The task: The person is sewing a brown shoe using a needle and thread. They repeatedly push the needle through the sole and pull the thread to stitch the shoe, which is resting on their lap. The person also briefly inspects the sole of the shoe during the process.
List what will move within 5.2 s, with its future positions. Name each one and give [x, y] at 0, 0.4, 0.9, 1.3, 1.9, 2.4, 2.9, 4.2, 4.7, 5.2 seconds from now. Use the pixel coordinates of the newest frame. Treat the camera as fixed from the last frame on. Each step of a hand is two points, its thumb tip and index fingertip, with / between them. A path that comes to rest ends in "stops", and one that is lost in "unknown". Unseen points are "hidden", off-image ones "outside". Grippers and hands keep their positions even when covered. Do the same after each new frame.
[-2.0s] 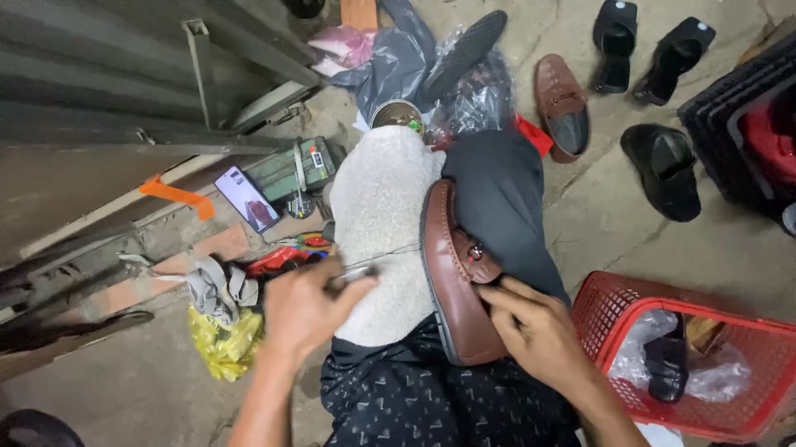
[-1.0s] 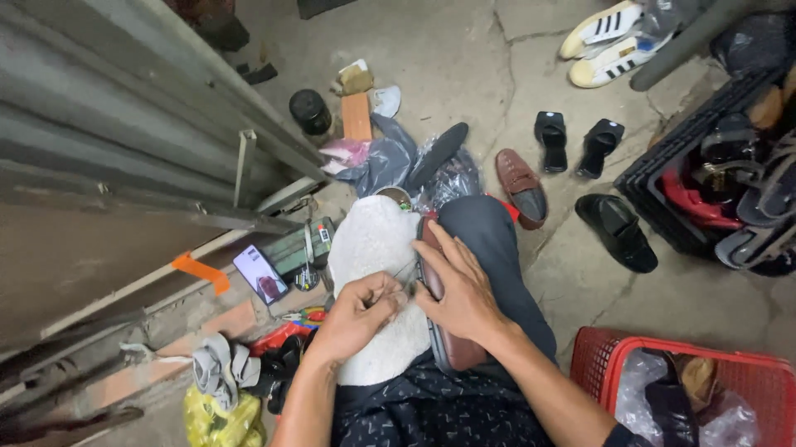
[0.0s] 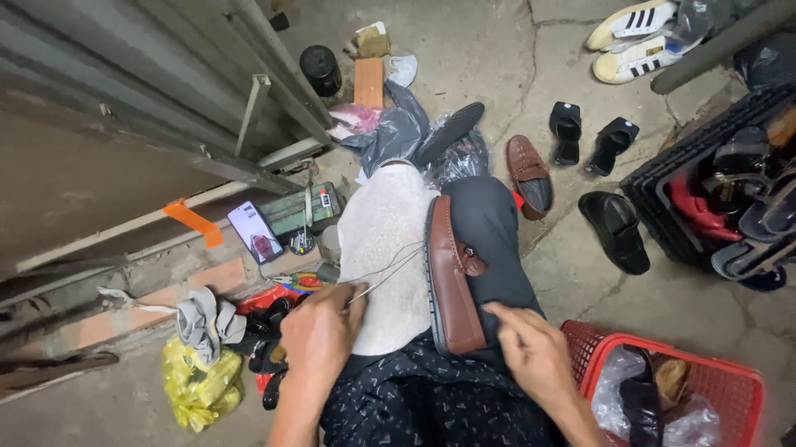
brown leather loafer: [455, 276] [455, 276] [454, 279] [449, 273] [449, 273] [448, 273] [450, 270] [447, 259] [449, 269] [445, 259]
wooden-handled sewing awl needle: [351, 299] [354, 300] [359, 300] [200, 376] [303, 323] [398, 274] [403, 275] [401, 270] [406, 271] [405, 282]
black sewing thread: [392, 263] [410, 262] [406, 265] [379, 269] [376, 269] [407, 243] [367, 240] [375, 229] [374, 233] [358, 250]
left hand: [365, 292]/[353, 305] [384, 276]/[387, 256] [386, 299]/[383, 306] [202, 349]/[203, 380] [315, 288]/[315, 284] [399, 255]/[403, 249] [404, 255]/[413, 242] [408, 249]/[415, 247] [408, 252]/[418, 242] [412, 260]/[416, 260]
right hand: [513, 328]/[493, 308] [579, 358]/[567, 333] [479, 306]/[479, 289] [489, 297]/[505, 318] [518, 310]/[504, 332] [476, 305]/[468, 291] [486, 326]/[482, 315] [480, 299]/[477, 287] [488, 312]/[485, 319] [433, 308]/[430, 295]

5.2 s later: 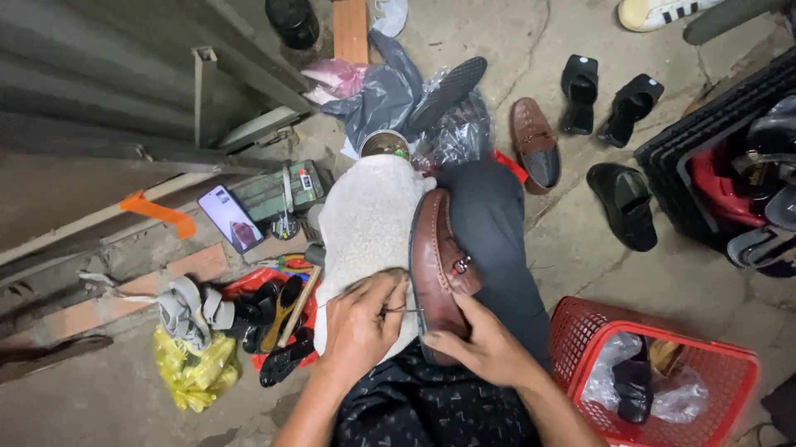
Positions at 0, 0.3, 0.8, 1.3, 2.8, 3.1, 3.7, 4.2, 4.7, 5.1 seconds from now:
brown leather loafer: [439, 274] [463, 271] [465, 293] [477, 293] [460, 280] [459, 281] [449, 276] [444, 279] [445, 274] [451, 272]
wooden-handled sewing awl needle: [393, 310] [376, 337] [385, 348] [402, 329] [428, 287] [429, 290] [398, 271] [410, 262] [417, 256] [413, 252]
black sewing thread: [333, 298] [378, 262] [378, 262] [378, 262] [378, 262] [378, 262] [378, 262] hidden hidden hidden
left hand: [401, 286]/[405, 282] [386, 309]/[380, 299] [378, 347]/[383, 328] [428, 328]/[427, 259] [394, 325]/[413, 292] [394, 326]/[414, 294] [376, 304]/[399, 278] [377, 286]/[406, 264] [394, 283]/[420, 266] [397, 279]/[426, 255]
right hand: [426, 331]/[423, 311] [475, 332]/[515, 315] [489, 345]/[473, 323] [501, 343]/[487, 338] [477, 313]/[472, 288] [473, 314]/[466, 297] [447, 300]/[446, 296] [429, 311]/[432, 303] [436, 306]/[435, 280] [440, 301]/[437, 284]

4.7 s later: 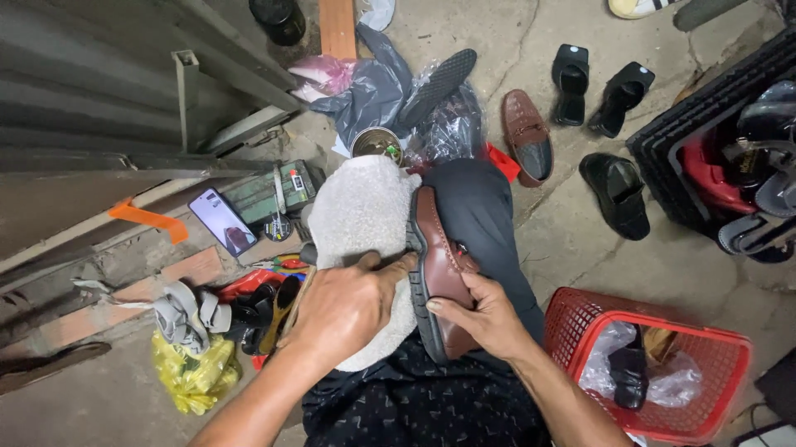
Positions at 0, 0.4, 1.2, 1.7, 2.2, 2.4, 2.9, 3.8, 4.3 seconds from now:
wooden-handled sewing awl needle: [412, 258] [407, 255] [385, 262] [390, 267] [394, 249] [394, 249] [399, 257] [402, 251] [406, 251]
left hand: [389, 287]/[415, 268] [392, 282]/[420, 257] [354, 286]/[378, 258] [361, 292]/[376, 270] [386, 258]/[381, 258] [387, 256]/[384, 255] [392, 265]/[385, 269] [388, 257]/[395, 260] [393, 265]/[397, 269]
right hand: [432, 306]/[430, 281] [436, 302]/[432, 285] [577, 299]/[590, 292] [500, 337]/[495, 327] [503, 323]/[495, 323] [516, 325]/[505, 298] [467, 304]/[457, 291] [434, 273]/[426, 262] [434, 272]/[420, 262]

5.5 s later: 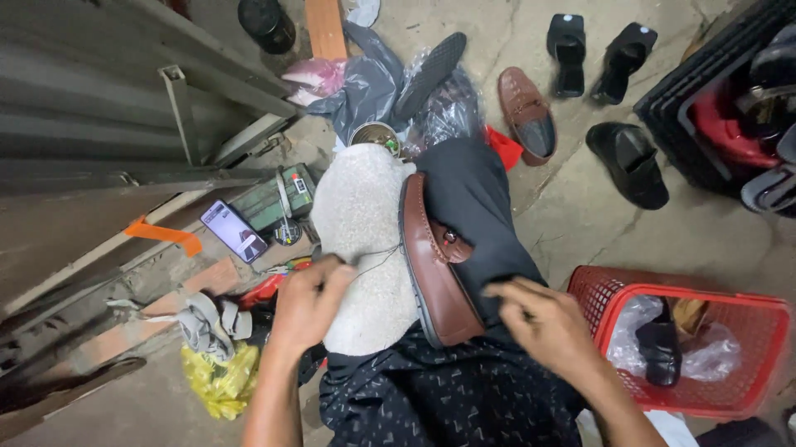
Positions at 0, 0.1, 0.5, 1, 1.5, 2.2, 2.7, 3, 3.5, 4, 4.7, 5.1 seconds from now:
brown leather loafer: [438, 262] [438, 262] [426, 261] [439, 261] [443, 264] [443, 264] [443, 264] [444, 263] [458, 265] [459, 261] [454, 268] [454, 268]
wooden-handled sewing awl needle: [348, 264] [336, 271] [362, 264] [379, 270] [308, 314] [377, 315] [387, 272] [392, 280] [428, 281] [399, 269] [147, 403] [201, 336]
black sewing thread: [377, 258] [376, 249] [379, 247] [394, 266] [355, 304] [374, 276] [398, 261] [391, 255] [349, 270] [331, 288] [355, 249] [317, 263]
left hand: [349, 265]/[339, 300] [325, 264]/[339, 296] [372, 262]/[375, 233] [380, 282]/[373, 306] [321, 325]/[314, 358] [392, 305]/[403, 272] [402, 271]/[383, 239] [405, 277]/[383, 229] [421, 257]/[404, 260] [422, 263]/[411, 240] [114, 380]/[110, 401] [209, 315]/[200, 306]
right hand: [509, 303]/[486, 291] [535, 296]/[519, 275] [408, 283]/[409, 235] [411, 267]/[398, 224] [481, 278]/[483, 233] [626, 306]/[616, 284] [497, 308]/[487, 286] [473, 303]/[468, 284] [498, 297]/[488, 278] [498, 296]/[487, 276] [490, 291]/[485, 304] [575, 300]/[576, 312]

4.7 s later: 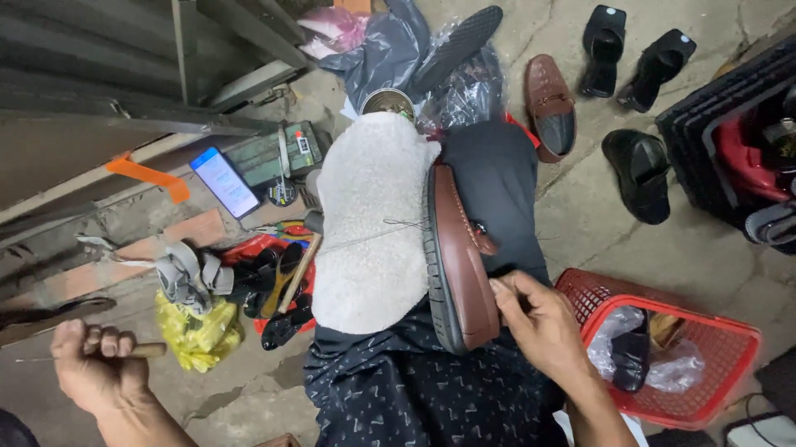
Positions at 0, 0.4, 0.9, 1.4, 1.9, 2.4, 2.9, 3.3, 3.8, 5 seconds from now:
brown leather loafer: [460, 258] [460, 258] [460, 259] [462, 263] [463, 256] [466, 255] [479, 259] [480, 261] [480, 260] [474, 257]
wooden-handled sewing awl needle: [118, 353] [183, 291] [399, 269] [409, 265] [400, 255] [326, 255] [284, 236] [283, 231] stops
black sewing thread: [379, 231] [344, 245] [344, 245] [337, 230] [326, 238] [377, 223] [354, 214] stops
left hand: [83, 326]/[78, 347] [193, 270]/[185, 259] [399, 251]/[416, 235] [400, 256]/[426, 236] [401, 241]/[416, 229] [337, 232]/[347, 232] [283, 245]/[244, 218] [284, 237]/[242, 208] stops
right hand: [497, 288]/[489, 300] [580, 308]/[577, 320] [506, 285]/[493, 264] [495, 297]/[476, 292] [505, 283]/[487, 271] [469, 281]/[457, 256] [486, 289]/[500, 254] [490, 291]/[503, 256] [491, 290]/[505, 255] [503, 274]/[500, 255]

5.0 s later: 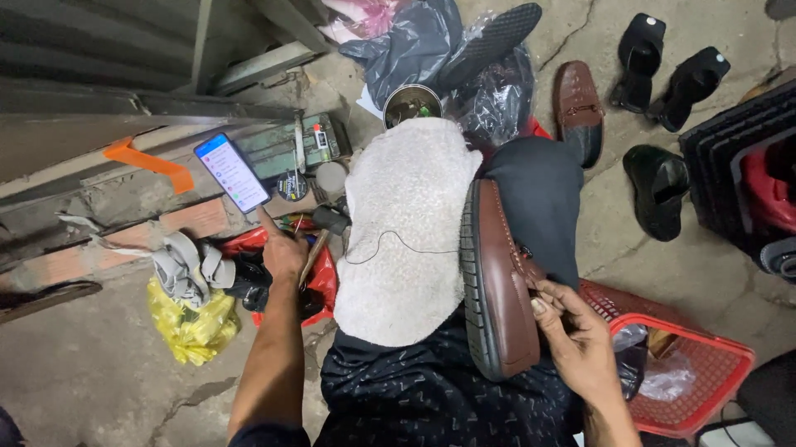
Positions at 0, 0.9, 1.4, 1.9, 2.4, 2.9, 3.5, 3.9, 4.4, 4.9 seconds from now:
brown leather loafer: [499, 278] [498, 278] [497, 279] [499, 279] [500, 278] [496, 281] [500, 297] [518, 304] [552, 311] [546, 327]
wooden-handled sewing awl needle: [296, 228] [301, 222] [323, 233] [299, 235] [297, 228] [424, 315] [448, 328] [383, 320] [405, 345] [551, 405]
left hand: [298, 235]/[252, 206] [305, 227]/[272, 193] [335, 229]/[330, 212] [298, 241]/[259, 215] [300, 233]/[255, 207] [429, 283]/[442, 243] [436, 315]/[468, 284] [400, 308]/[393, 277] [402, 360]/[408, 304] [498, 442]/[536, 420]
right hand: [538, 307]/[533, 284] [537, 309]/[534, 286] [536, 313]/[526, 290] [537, 312]/[529, 289] [535, 311]/[530, 289] [531, 313]/[517, 295] [543, 323]/[535, 342] [537, 355]/[515, 296] [580, 381]/[566, 335] [575, 399]/[560, 357]

